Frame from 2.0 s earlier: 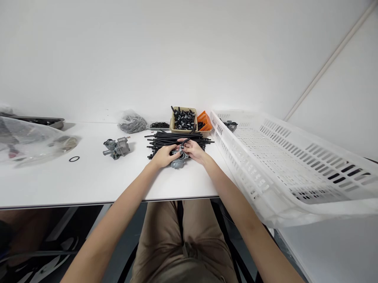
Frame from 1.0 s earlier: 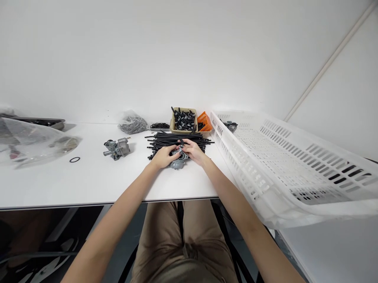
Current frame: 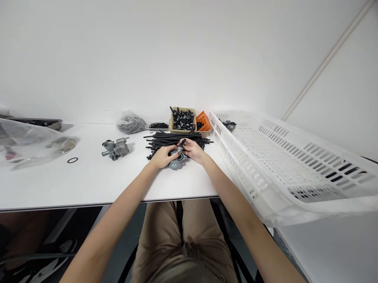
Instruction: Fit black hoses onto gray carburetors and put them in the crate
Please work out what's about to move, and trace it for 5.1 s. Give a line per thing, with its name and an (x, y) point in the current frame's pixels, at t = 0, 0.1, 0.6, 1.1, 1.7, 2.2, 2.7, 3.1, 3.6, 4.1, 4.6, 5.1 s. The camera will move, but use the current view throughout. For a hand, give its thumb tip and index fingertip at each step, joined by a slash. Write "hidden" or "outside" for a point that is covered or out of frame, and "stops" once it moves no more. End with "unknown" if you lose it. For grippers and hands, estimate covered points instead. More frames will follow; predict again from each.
right hand: (181, 145)/(181, 143) (181, 145)/(181, 143) (181, 147)/(180, 140) (179, 150)/(177, 141) (181, 143)/(176, 136) (182, 141)/(182, 140) (183, 139)/(190, 142) (185, 141)/(185, 139) (182, 141)/(182, 140) stops

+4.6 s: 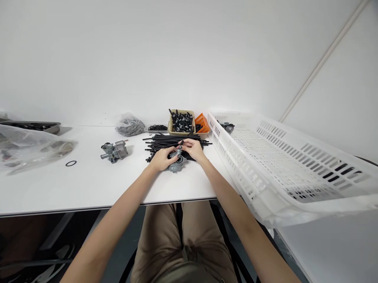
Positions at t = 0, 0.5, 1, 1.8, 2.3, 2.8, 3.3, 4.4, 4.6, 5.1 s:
gray carburetor: (176, 163) (176, 162) (177, 162) (176, 157) (160, 146) stops
black rubber hose: hidden hidden hidden hidden (190, 144) (197, 129) (194, 140) (198, 141) stops
carburetor cap with black elbow: (180, 145) (180, 145) (180, 146) (179, 142) (154, 130) (152, 129) (152, 129) stops
left hand: (178, 156)/(178, 154) (178, 155)/(178, 154) (177, 156)/(179, 145) (174, 145)/(181, 145) (150, 136)/(161, 136) (147, 136)/(158, 136) stops
right hand: (179, 146)/(180, 143) (178, 146)/(179, 143) (175, 151)/(176, 147) (180, 141)/(176, 137) (185, 143)/(182, 143) (198, 133)/(201, 127) (198, 131)/(195, 135) (176, 143)/(178, 149) (173, 147)/(175, 150) (172, 148)/(174, 150)

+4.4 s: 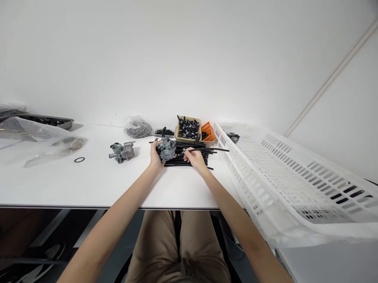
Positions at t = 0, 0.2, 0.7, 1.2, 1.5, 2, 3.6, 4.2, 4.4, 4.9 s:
gray carburetor: (167, 150) (167, 150) (167, 150) (167, 150) (167, 151) (172, 155) (166, 151) (171, 152) (171, 152) (173, 157)
black rubber hose: (206, 149) (205, 150) (204, 150) (205, 151) (204, 150) (206, 147) (206, 156) (184, 145) (182, 144) (183, 156)
carburetor cap with black elbow: (164, 134) (164, 134) (164, 134) (165, 134) (166, 134) (174, 141) (161, 138) (168, 136) (169, 136) (174, 139)
left hand: (158, 140)/(164, 142) (158, 140)/(165, 142) (159, 141)/(165, 143) (159, 141)/(165, 142) (160, 141)/(166, 143) (166, 144)/(171, 146) (159, 146)/(167, 144) (163, 143)/(170, 143) (164, 143)/(172, 144) (167, 145)/(175, 149)
right hand: (184, 149)/(185, 154) (180, 153)/(182, 156) (179, 154)/(181, 156) (180, 153)/(182, 156) (181, 153)/(183, 156) (179, 155)/(182, 158) (178, 156)/(179, 157) (177, 156)/(184, 141) (176, 157)/(179, 142) (178, 164)/(175, 145)

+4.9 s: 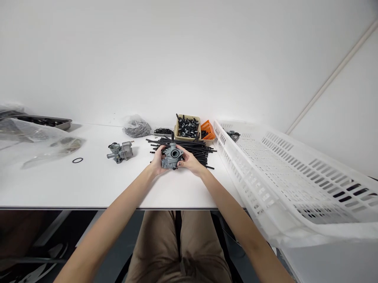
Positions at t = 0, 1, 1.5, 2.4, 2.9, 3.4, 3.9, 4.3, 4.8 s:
gray carburetor: (172, 156) (166, 150) (167, 150) (168, 151) (170, 151) stops
carburetor cap with black elbow: (172, 138) (163, 135) (166, 135) (168, 135) (171, 136) stops
left hand: (166, 144)/(174, 148) (165, 142)/(161, 141) (167, 144)/(163, 142) (168, 144)/(164, 143) (169, 144)/(166, 143) stops
right hand: (176, 164)/(174, 145) (176, 155)/(176, 155) (175, 158)/(173, 156) (176, 156)/(178, 156) (177, 154)/(180, 153) (177, 154)/(180, 154) (178, 155)/(178, 154) (182, 156)/(177, 155) (184, 156)/(178, 155)

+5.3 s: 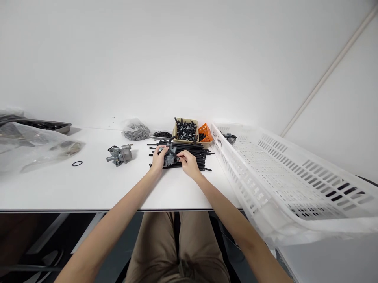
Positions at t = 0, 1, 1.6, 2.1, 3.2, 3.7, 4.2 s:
gray carburetor: (169, 156) (168, 155) (171, 156) (172, 155) (171, 157) (170, 156) (177, 143)
left hand: (168, 147)/(166, 148) (167, 147)/(165, 147) (171, 148)/(170, 148) (174, 150)/(172, 146) (166, 144)/(171, 147) (161, 142)/(173, 145) (165, 143)/(165, 141)
right hand: (182, 158)/(177, 157) (178, 159)/(176, 158) (173, 160)/(177, 148) (173, 160)/(176, 149) (175, 159)/(176, 149) (175, 157)/(178, 145) (176, 149)/(185, 134)

